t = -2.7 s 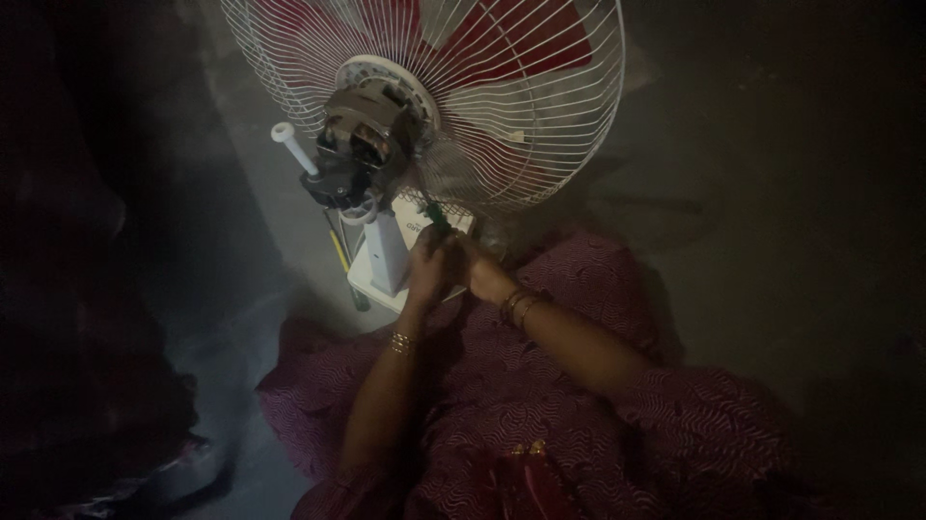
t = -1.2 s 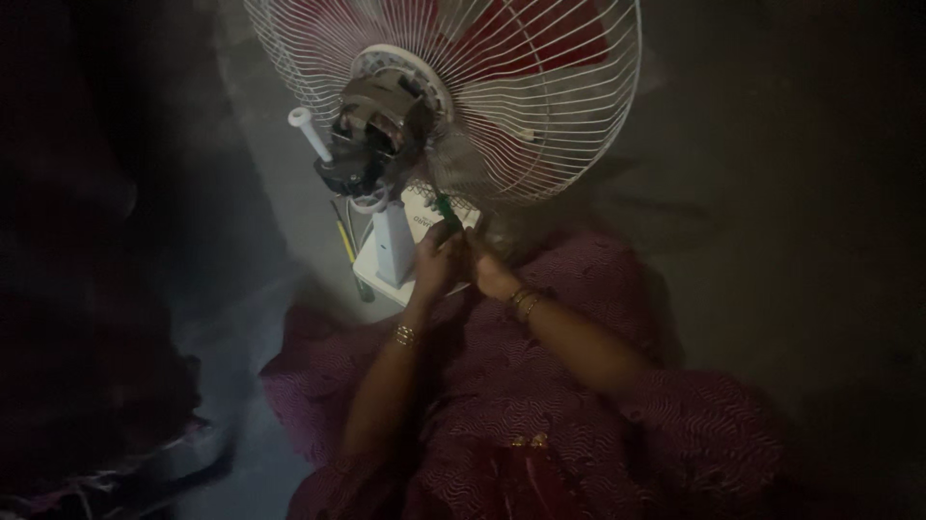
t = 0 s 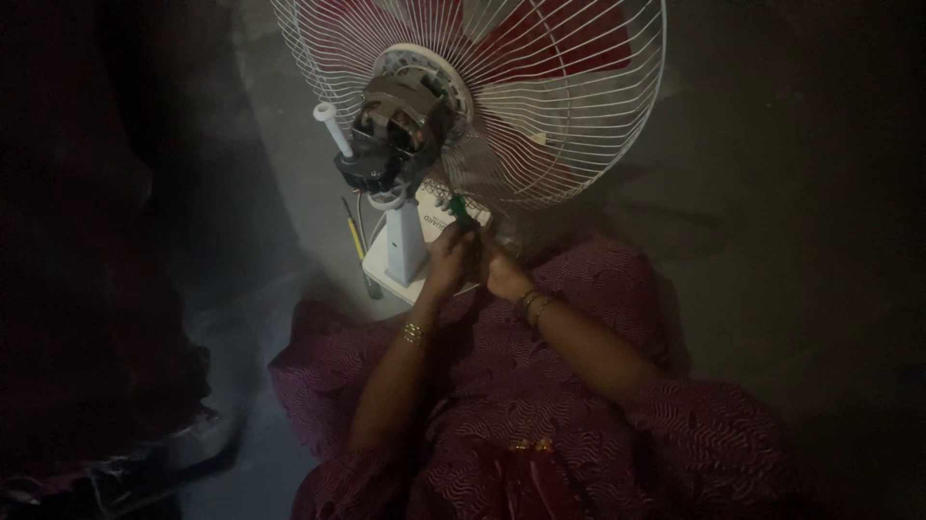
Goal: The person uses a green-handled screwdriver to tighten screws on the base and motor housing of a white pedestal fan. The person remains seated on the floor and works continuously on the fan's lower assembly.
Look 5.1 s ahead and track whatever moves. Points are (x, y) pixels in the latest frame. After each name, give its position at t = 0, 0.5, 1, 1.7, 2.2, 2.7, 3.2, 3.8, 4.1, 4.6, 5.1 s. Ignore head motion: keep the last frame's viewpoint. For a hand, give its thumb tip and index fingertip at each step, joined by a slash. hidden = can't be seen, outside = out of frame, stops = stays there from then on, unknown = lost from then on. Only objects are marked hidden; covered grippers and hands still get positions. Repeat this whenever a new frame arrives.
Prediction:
green-handled screwdriver: (457, 205) (461, 206) (463, 205) (466, 193) (457, 204) (450, 203) (443, 217) (451, 215) (454, 210) (442, 217) (451, 208)
left hand: (469, 236)/(473, 224) (472, 236)/(476, 225) (473, 234)/(472, 218) (488, 216)/(472, 192) (472, 217)/(472, 214) (461, 227)/(458, 214) (458, 236)/(448, 222) (461, 230)/(453, 218) (460, 234)/(459, 210) (456, 230)/(449, 212) (454, 232)/(448, 212)
right hand: (487, 228)/(462, 232) (486, 229)/(464, 233) (487, 229)/(467, 234) (501, 224)/(484, 226) (470, 246)/(468, 234) (469, 231)/(460, 239) (465, 242)/(457, 247) (466, 255)/(455, 243) (468, 247)/(459, 233) (461, 248)/(456, 236) (468, 237)/(468, 231)

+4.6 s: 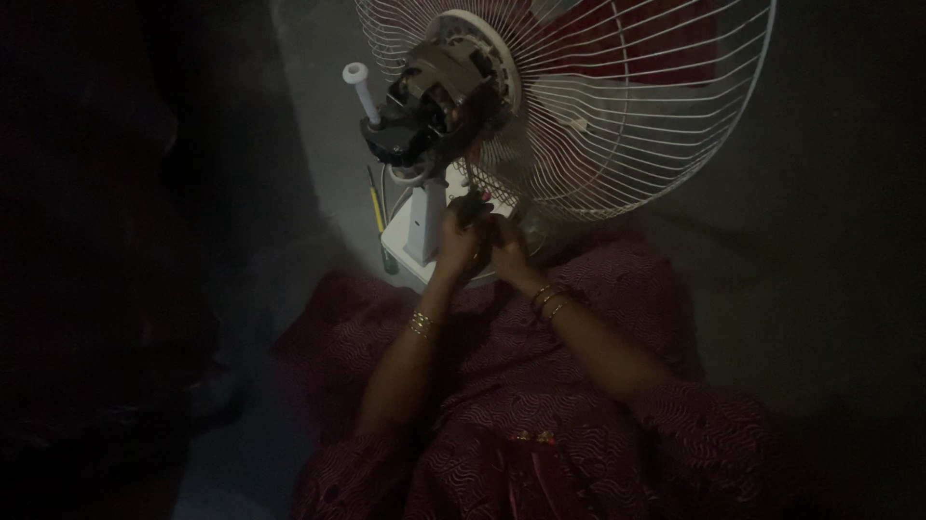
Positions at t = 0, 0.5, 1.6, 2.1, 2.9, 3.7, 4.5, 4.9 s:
left hand: (486, 214)/(481, 195) (483, 216)/(480, 195) (493, 217)/(485, 204) (488, 227)/(472, 216) (489, 230)/(476, 212) (476, 225)/(472, 212) (482, 214)/(487, 199) (485, 209)/(483, 194)

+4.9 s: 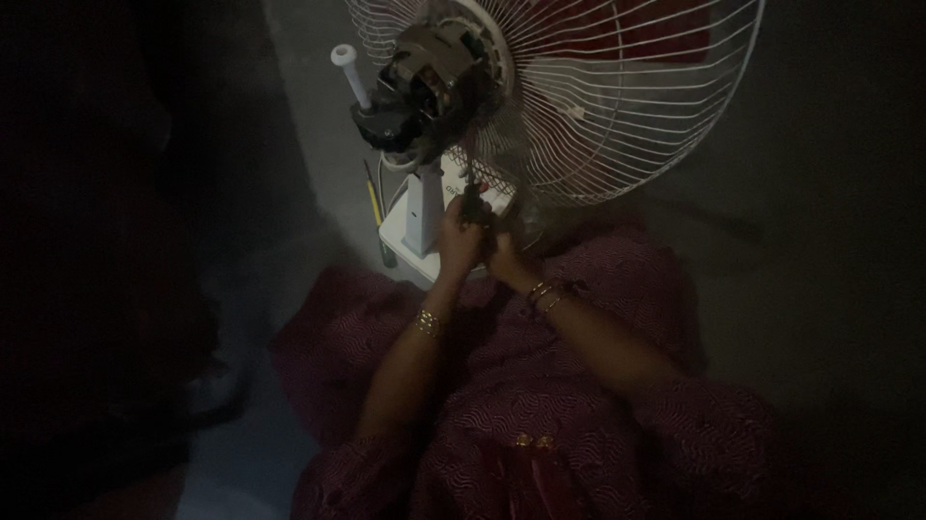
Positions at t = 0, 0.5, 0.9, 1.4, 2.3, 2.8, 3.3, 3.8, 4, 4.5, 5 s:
green-handled screwdriver: (472, 192) (479, 191) (489, 180) (482, 180) (486, 178) (502, 174) (498, 193) (488, 204) (488, 203) (475, 189) (479, 185)
left hand: (483, 208)/(481, 193) (491, 208)/(491, 192) (495, 208)/(498, 190) (497, 211)/(487, 194) (492, 214)/(492, 191) (500, 222)/(500, 191) (503, 225)/(499, 197) (496, 231)/(489, 223) (497, 226)/(493, 215) (491, 204)/(483, 193) (486, 212)/(486, 190)
right hand: (477, 239)/(477, 223) (488, 227)/(480, 221) (506, 215)/(496, 211) (509, 211)/(495, 212) (507, 217)/(496, 211) (513, 211)/(504, 208) (500, 219)/(500, 207) (486, 237)/(485, 230) (485, 241)/(483, 234) (487, 231)/(492, 215) (492, 219)/(489, 205)

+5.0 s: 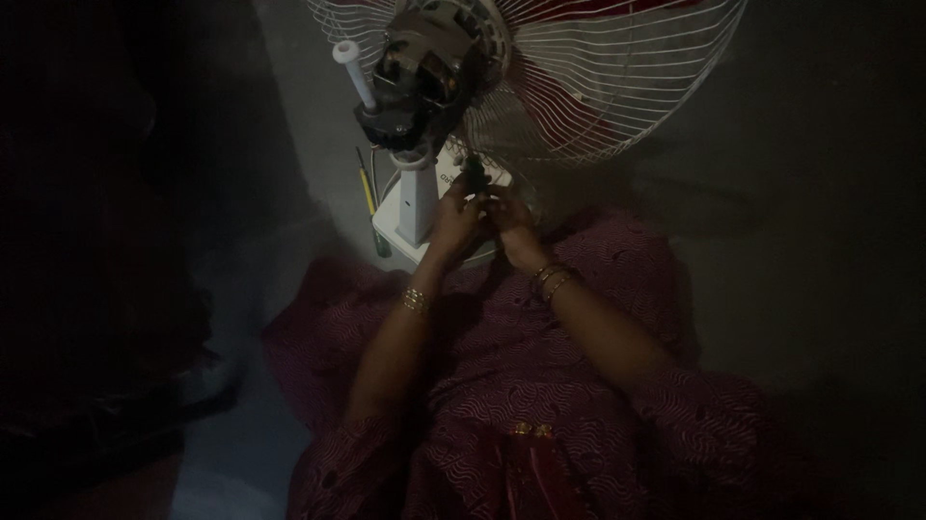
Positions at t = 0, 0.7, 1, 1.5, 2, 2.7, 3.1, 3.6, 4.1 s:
left hand: (482, 196)/(480, 173) (485, 194)/(477, 169) (488, 194)/(477, 173) (491, 190)/(488, 172) (482, 189)/(482, 172) (487, 189)/(487, 172) (491, 195)/(498, 181) (487, 194)/(495, 181) (482, 196)/(486, 182)
right hand: (488, 203)/(484, 189) (495, 196)/(494, 189) (486, 206)/(482, 196) (501, 196)/(480, 201) (489, 205)/(480, 193) (495, 197)/(482, 191) (509, 193)/(480, 197) (504, 194)/(479, 195) (495, 201)/(482, 197)

